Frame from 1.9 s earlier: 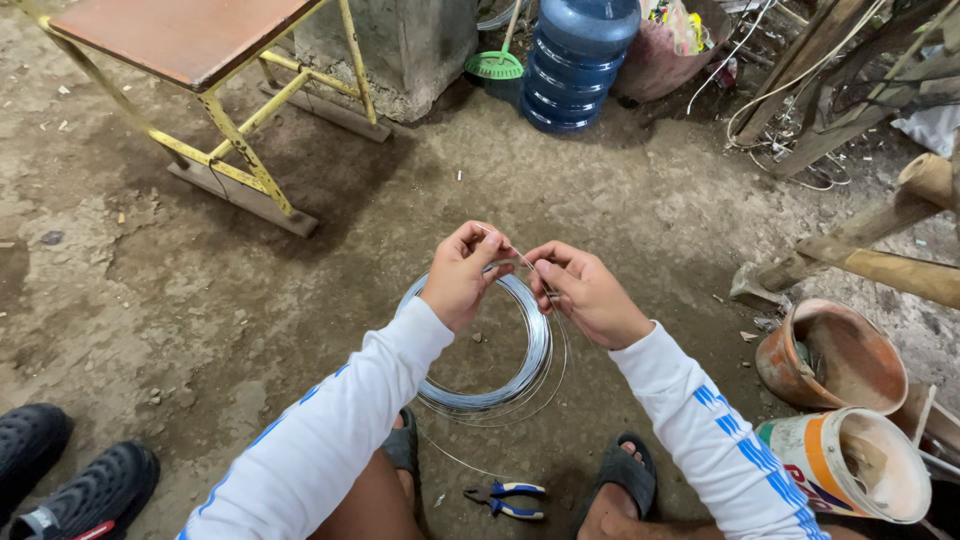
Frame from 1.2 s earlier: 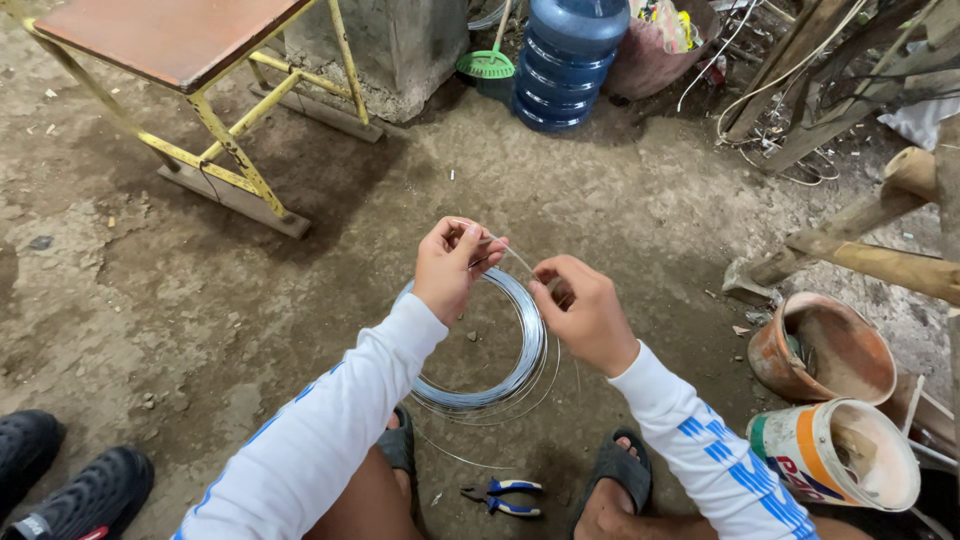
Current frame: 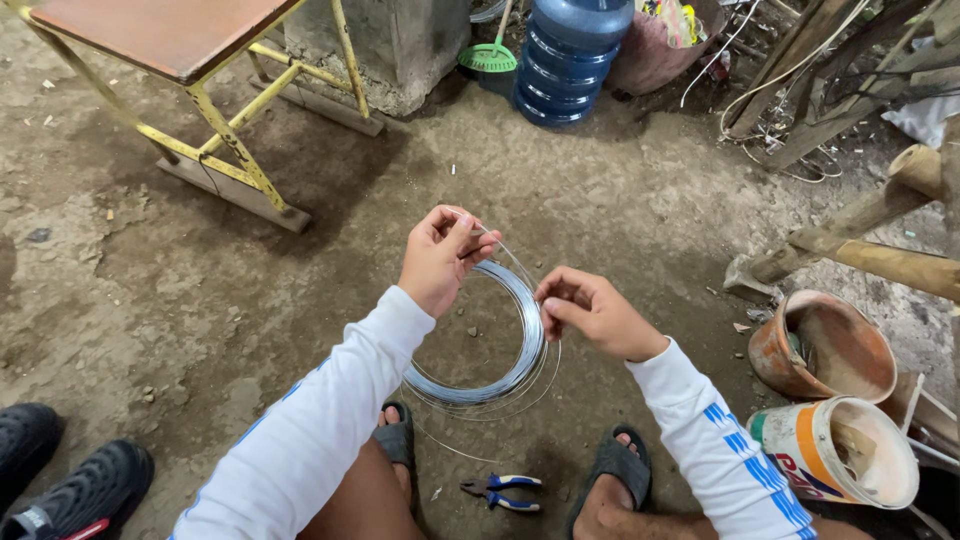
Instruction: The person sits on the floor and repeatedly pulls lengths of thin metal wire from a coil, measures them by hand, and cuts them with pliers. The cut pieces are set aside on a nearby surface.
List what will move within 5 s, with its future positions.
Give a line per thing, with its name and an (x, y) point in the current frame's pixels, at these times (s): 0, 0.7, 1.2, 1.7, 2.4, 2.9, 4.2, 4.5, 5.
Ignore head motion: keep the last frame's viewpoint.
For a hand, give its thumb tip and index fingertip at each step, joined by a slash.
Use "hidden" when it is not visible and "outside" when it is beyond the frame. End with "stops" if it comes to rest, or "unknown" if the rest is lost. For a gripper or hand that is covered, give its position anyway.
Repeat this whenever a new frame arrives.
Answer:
thin metal wire piece: (525, 272) (512, 272) (502, 277) (500, 277) (501, 267) (513, 277) (499, 284) (500, 283) (499, 265)
left hand: (464, 216)/(466, 222) (462, 215)/(465, 221) (452, 211)/(455, 217) (450, 211)/(452, 215) (482, 241)/(493, 244) (507, 260)/(511, 266) (447, 221)/(452, 241) (444, 212)/(453, 230) (455, 213)/(462, 226)
right hand: (548, 304)/(540, 303) (538, 299)/(521, 297) (526, 307)/(513, 307) (523, 302)/(506, 308) (524, 294)/(515, 299) (527, 292)/(524, 293) (522, 317)/(523, 312) (523, 309)/(523, 307) (524, 290)/(512, 276)

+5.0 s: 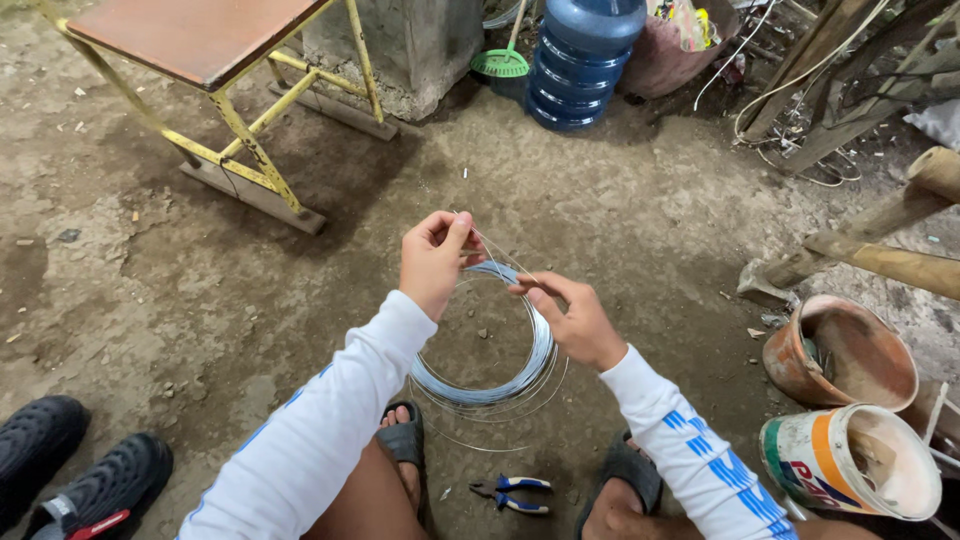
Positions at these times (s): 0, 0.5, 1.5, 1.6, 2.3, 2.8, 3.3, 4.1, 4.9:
thin metal wire piece: (507, 268) (502, 249) (502, 251) (502, 251) (503, 258) (511, 260) (516, 265) (520, 266) (507, 265)
left hand: (464, 217)/(471, 230) (486, 229)/(491, 242) (471, 218)/(476, 233) (470, 219)/(476, 233) (465, 217)/(471, 230) (461, 216)/(477, 223) (516, 257)/(518, 264) (495, 243)/(500, 248) (495, 242)/(496, 250)
right hand: (532, 293)/(520, 280) (512, 234)/(496, 253) (517, 259)/(508, 265) (518, 261)/(507, 263) (520, 274)/(510, 277) (529, 271)/(518, 281) (528, 272)/(521, 285) (542, 286)/(530, 296) (533, 295)/(523, 308)

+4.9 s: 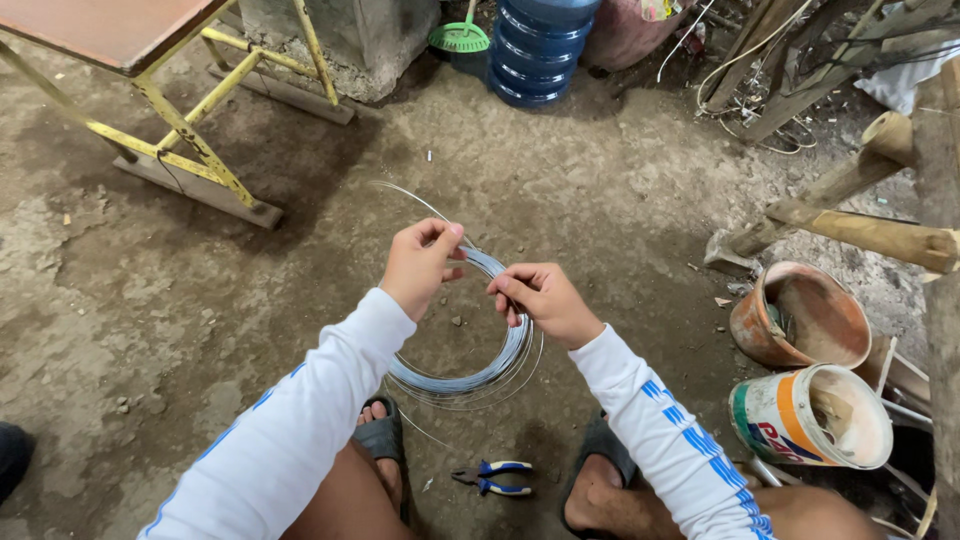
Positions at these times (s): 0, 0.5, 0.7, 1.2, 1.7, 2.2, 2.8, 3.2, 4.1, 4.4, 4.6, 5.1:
thin metal wire piece: (473, 251) (479, 252) (487, 262) (472, 250) (472, 248) (477, 258) (472, 264) (472, 261) (474, 330) (464, 315) (456, 317) (452, 309)
left hand: (458, 228)/(460, 236) (481, 256)/(483, 261) (492, 268)/(492, 275) (476, 250)/(471, 260) (478, 252)/(477, 262) (485, 267)/(479, 275) (471, 257)/(469, 266) (475, 254)/(472, 266) (468, 337)/(467, 335) (462, 320)/(456, 322) (453, 316)/(447, 323) (450, 309)/(444, 312)
right hand: (500, 280)/(491, 293) (499, 282)/(487, 291) (502, 281)/(490, 290) (497, 289)/(486, 298) (498, 290)/(483, 296) (497, 289)/(483, 294) (494, 296)/(480, 304) (496, 295)/(484, 302) (480, 345)/(480, 355) (488, 318)/(484, 294) (473, 469)/(472, 454) (505, 492)/(493, 464)

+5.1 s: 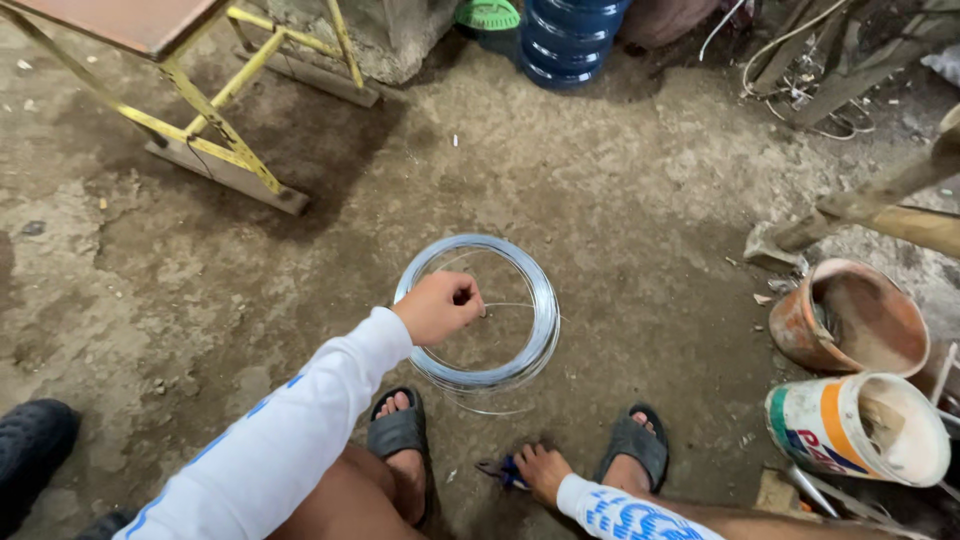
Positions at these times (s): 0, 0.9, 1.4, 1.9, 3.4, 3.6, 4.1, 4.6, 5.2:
blue-handled pliers: (509, 474) (521, 360) (533, 332) (538, 324) (533, 326) (532, 323) (534, 324) (540, 322) (555, 314)
thin metal wire piece: (483, 307) (474, 292) (493, 293) (510, 300) (508, 302) (506, 300) (508, 304) (496, 295) (515, 330)
left hand: (481, 307)/(475, 310) (474, 292)/(469, 301) (493, 291)/(484, 295) (510, 297)/(501, 300) (508, 297)/(503, 304) (507, 297)/(503, 302) (508, 299)/(505, 309) (495, 293)/(492, 298) (516, 331)/(511, 335)
right hand: (531, 488)/(519, 459) (512, 382)/(502, 356) (524, 361)/(520, 332) (529, 356)/(521, 330) (527, 352)/(524, 328) (525, 349)/(522, 334) (520, 336)/(518, 335) (525, 336)/(531, 339) (525, 334)/(530, 328)

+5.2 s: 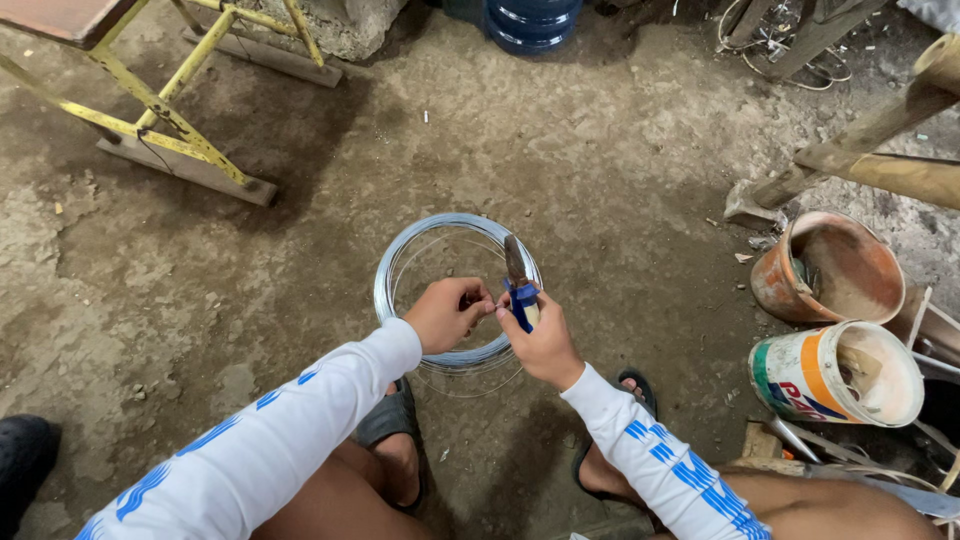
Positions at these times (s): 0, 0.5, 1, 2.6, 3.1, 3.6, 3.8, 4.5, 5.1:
blue-handled pliers: (521, 288) (525, 284) (540, 275) outside hidden hidden hidden (486, 482) (497, 474)
thin metal wire piece: (489, 306) (490, 307) (486, 305) (459, 275) (472, 298) (380, 234) (373, 232) (435, 316) (427, 265)
thin metal wire piece: (497, 306) (500, 306) (507, 300) outside hidden hidden hidden hidden hidden
left hand: (490, 307)/(485, 312) (493, 310)/(487, 312) (489, 308)/(484, 308) (454, 275)/(462, 276) (412, 200)/(425, 193) (357, 186)/(365, 177) (354, 185)/(361, 176) (403, 210)/(417, 194) (410, 204)/(420, 194)
right hand: (499, 310)/(503, 303) (503, 307)/(506, 300) (518, 294)/(520, 288) outside unknown

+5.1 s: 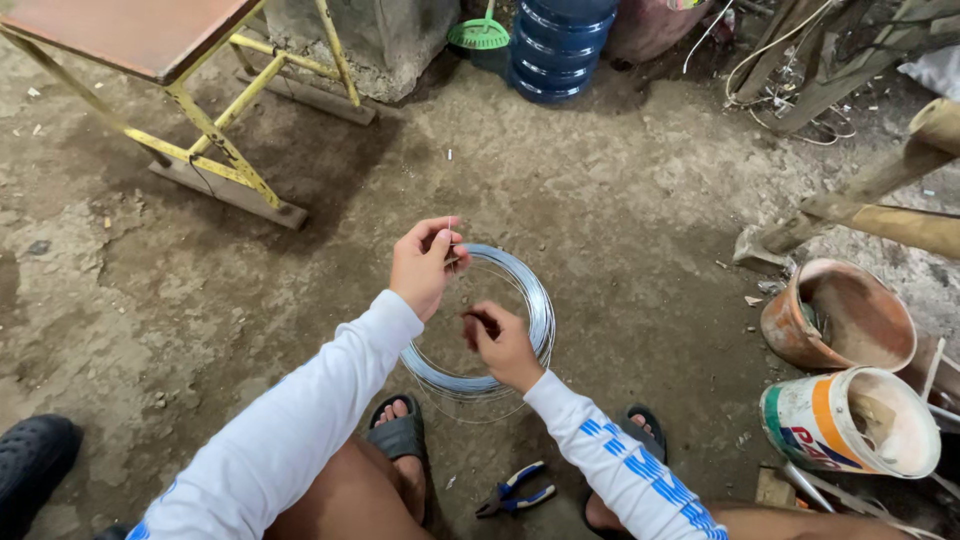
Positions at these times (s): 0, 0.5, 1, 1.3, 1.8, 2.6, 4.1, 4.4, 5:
thin metal wire piece: (458, 285) (476, 283) (483, 302) (483, 316) (477, 339) (501, 270) (493, 278) (485, 276) (465, 282)
left hand: (447, 230)/(456, 221) (476, 269)/(475, 271) (462, 260)/(458, 259) (449, 238)/(447, 238) (457, 244)/(457, 249) (495, 265)/(485, 269) (494, 288)/(501, 298) (488, 280)/(492, 289) (464, 266)/(467, 274)
right hand: (466, 318)/(460, 316) (488, 301)/(483, 305) (502, 330)/(499, 331) (493, 348)/(485, 348) (511, 329)/(488, 300) (507, 269)/(504, 269) (500, 320)/(490, 307) (502, 336)/(490, 325) (492, 368)/(485, 357)

